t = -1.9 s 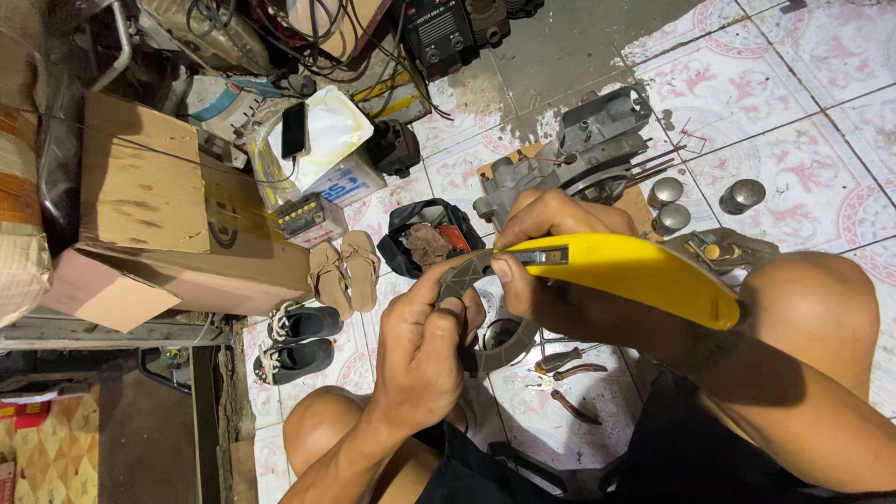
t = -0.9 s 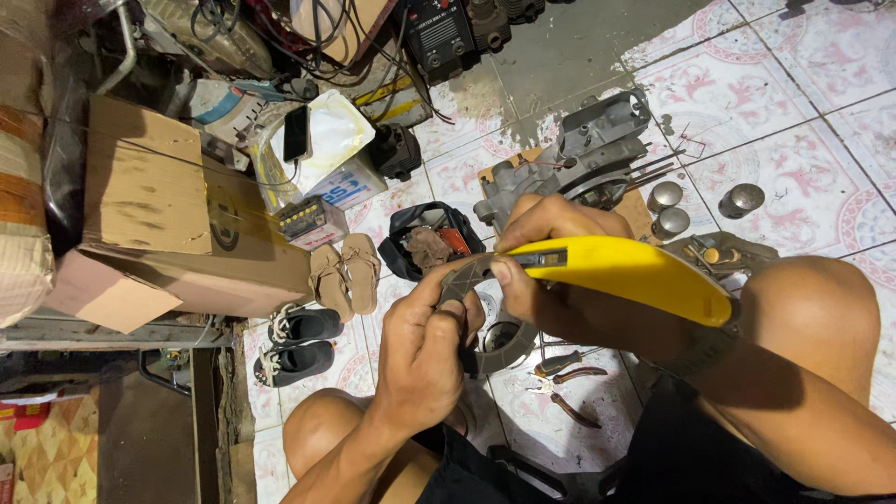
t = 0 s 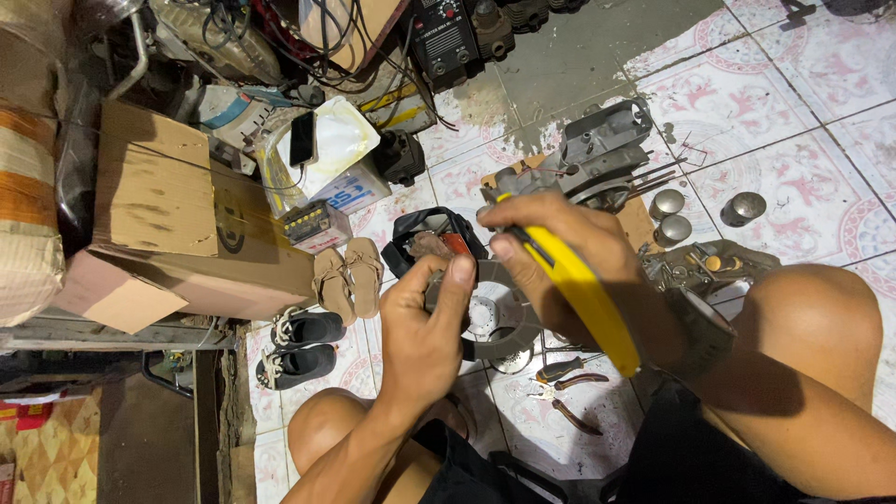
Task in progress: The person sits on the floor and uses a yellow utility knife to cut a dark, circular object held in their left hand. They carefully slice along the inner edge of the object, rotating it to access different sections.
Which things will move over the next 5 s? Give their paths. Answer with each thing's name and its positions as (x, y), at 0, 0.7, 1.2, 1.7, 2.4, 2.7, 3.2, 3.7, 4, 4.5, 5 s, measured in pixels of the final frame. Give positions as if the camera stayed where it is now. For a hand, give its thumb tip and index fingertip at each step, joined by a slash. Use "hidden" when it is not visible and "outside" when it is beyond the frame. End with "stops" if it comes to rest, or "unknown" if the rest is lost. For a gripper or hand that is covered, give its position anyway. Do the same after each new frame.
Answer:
yellow utility knife: (581, 291) (621, 271) (604, 320) (595, 324) (590, 331) (586, 334) (579, 335) (584, 341) (606, 304) (587, 272) (607, 293)
dark grooved ring disc: (486, 309) (479, 291) (456, 293) (455, 294) (457, 302) stops
left hand: (466, 270)/(468, 302) (461, 279)/(468, 276) (440, 274)/(456, 260) (440, 274)/(460, 267) (442, 280)/(461, 272) (445, 284)/(464, 275) (453, 290)/(465, 278) (453, 285)/(469, 278) (457, 284)/(476, 280) (460, 282)/(461, 276) (439, 280)/(449, 272)
right hand: (503, 252)/(487, 229) (548, 260)/(544, 183) (525, 309)/(495, 260) (528, 297)/(500, 268) (530, 308)/(495, 281) (515, 312)/(493, 287) (510, 316)/(483, 288) (510, 320)/(493, 292) (504, 265)/(507, 256) (498, 277)/(493, 240) (542, 284)/(507, 208)

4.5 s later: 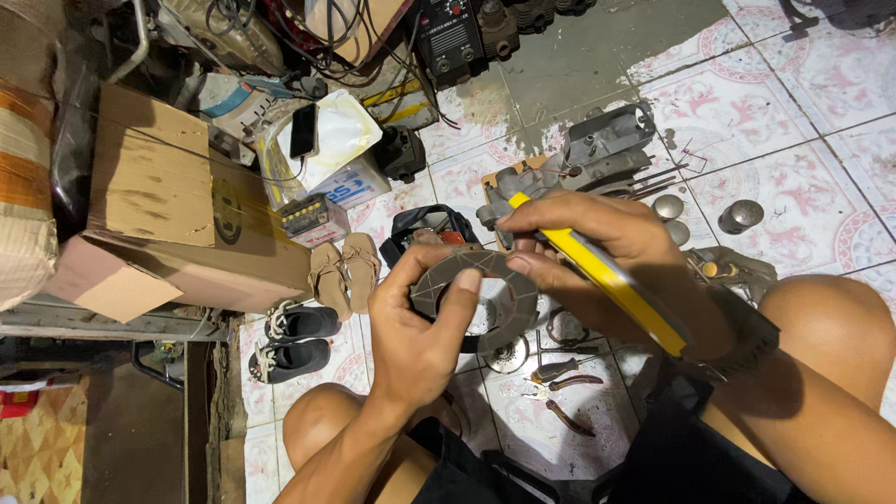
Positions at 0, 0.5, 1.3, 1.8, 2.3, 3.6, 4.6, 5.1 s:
yellow utility knife: (599, 272) (622, 293) (625, 292) (625, 295) (615, 301) (611, 304) (615, 300) (635, 287)
left hand: (470, 278)/(470, 273) (448, 276)/(458, 268) (473, 281)/(476, 272) stops
right hand: (509, 274)/(506, 236) (558, 282)/(522, 204) (533, 287)/(514, 268) (536, 290)/(513, 271) (532, 289)/(510, 273) (518, 291)/(504, 268) (523, 285)/(511, 263) (546, 274)/(521, 250)

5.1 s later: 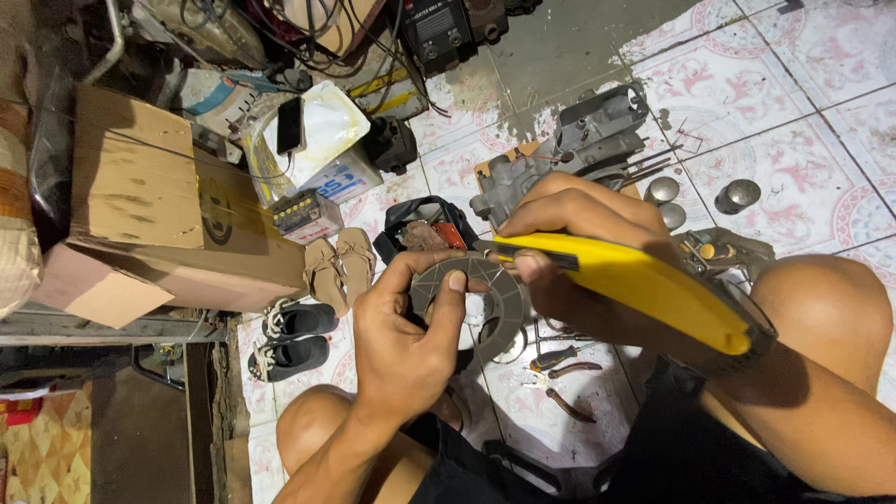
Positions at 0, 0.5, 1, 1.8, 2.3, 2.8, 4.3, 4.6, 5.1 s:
yellow utility knife: (623, 283) (643, 257) (605, 256) (574, 222) (574, 226) (620, 248) (591, 283) (586, 293) (576, 299)
dark grooved ring disc: (466, 309) (466, 322) (456, 289) (468, 255) (477, 276) (468, 273) (458, 286) stops
left hand: (458, 280)/(461, 276) (456, 292)/(464, 282) (409, 239)/(453, 262) (368, 220)/(455, 223) (462, 251)/(486, 242) (443, 239)/(461, 255) (435, 260)/(464, 247) stops
right hand: (527, 273)/(503, 246) (553, 243)/(524, 206) (530, 241)/(507, 206) (495, 217)/(489, 193) (492, 230)/(485, 204) (527, 218)/(528, 171) (493, 278)/(495, 239) (495, 288)/(482, 239) (501, 285)/(477, 243)

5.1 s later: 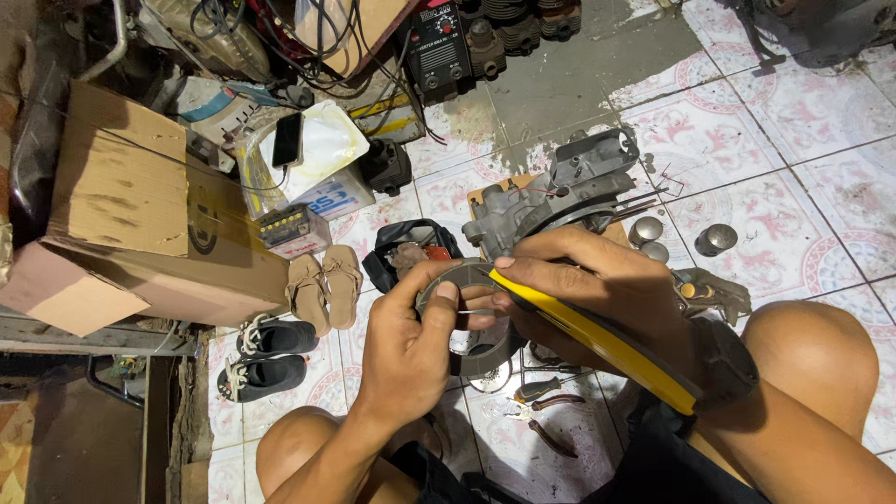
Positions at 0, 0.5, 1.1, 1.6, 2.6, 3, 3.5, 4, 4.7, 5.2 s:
yellow utility knife: (595, 335) (587, 342) (593, 361) (594, 374) (605, 390) (608, 392) (620, 375) (611, 368) (608, 376) (605, 383)
dark grooved ring disc: (469, 319) (466, 323) (468, 328) (463, 330) (460, 333) (461, 334) stops
left hand: (452, 290)/(481, 278) (449, 291)/(477, 281) (447, 298)/(470, 291) (441, 300)/(463, 291) (441, 303)/(467, 294) stops
right hand: (518, 316)/(498, 273) (515, 308)/(492, 274) (508, 324)/(496, 290) (511, 341)/(499, 300) (519, 347)/(510, 307) (517, 347)/(513, 310) (518, 338)/(512, 299) (512, 338)/(507, 297) (521, 342)/(509, 301) (522, 346)/(511, 308)

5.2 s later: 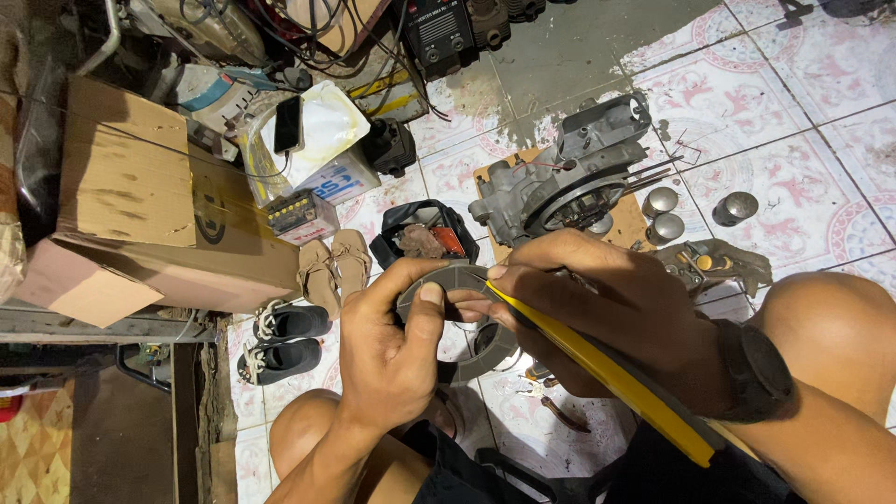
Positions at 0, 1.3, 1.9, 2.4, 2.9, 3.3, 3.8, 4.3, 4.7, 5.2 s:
yellow utility knife: (602, 367) (594, 366) (601, 376) (608, 386) (614, 392) (617, 397) (618, 392) (607, 388) (604, 386) (594, 385)
right hand: (516, 329)/(503, 291) (509, 329)/(494, 284) (516, 293)/(511, 304) (517, 339)/(514, 296) (522, 345)/(508, 304) (524, 349)/(510, 309) (519, 341)/(509, 308) (511, 339)/(504, 305) (509, 339)/(501, 304) (502, 338)/(497, 300)

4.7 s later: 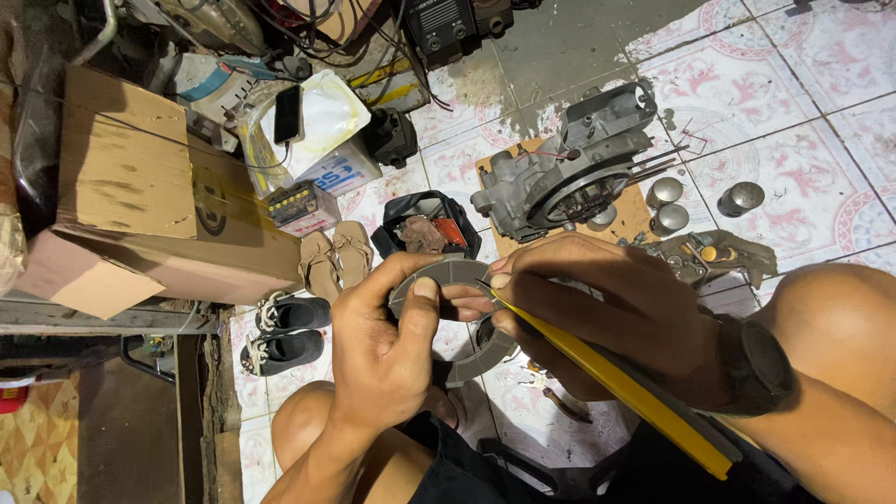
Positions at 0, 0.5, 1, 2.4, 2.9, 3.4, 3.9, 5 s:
yellow utility knife: (613, 377) (602, 375) (597, 375) (592, 365) (612, 389) (614, 389) (601, 384) (598, 390)

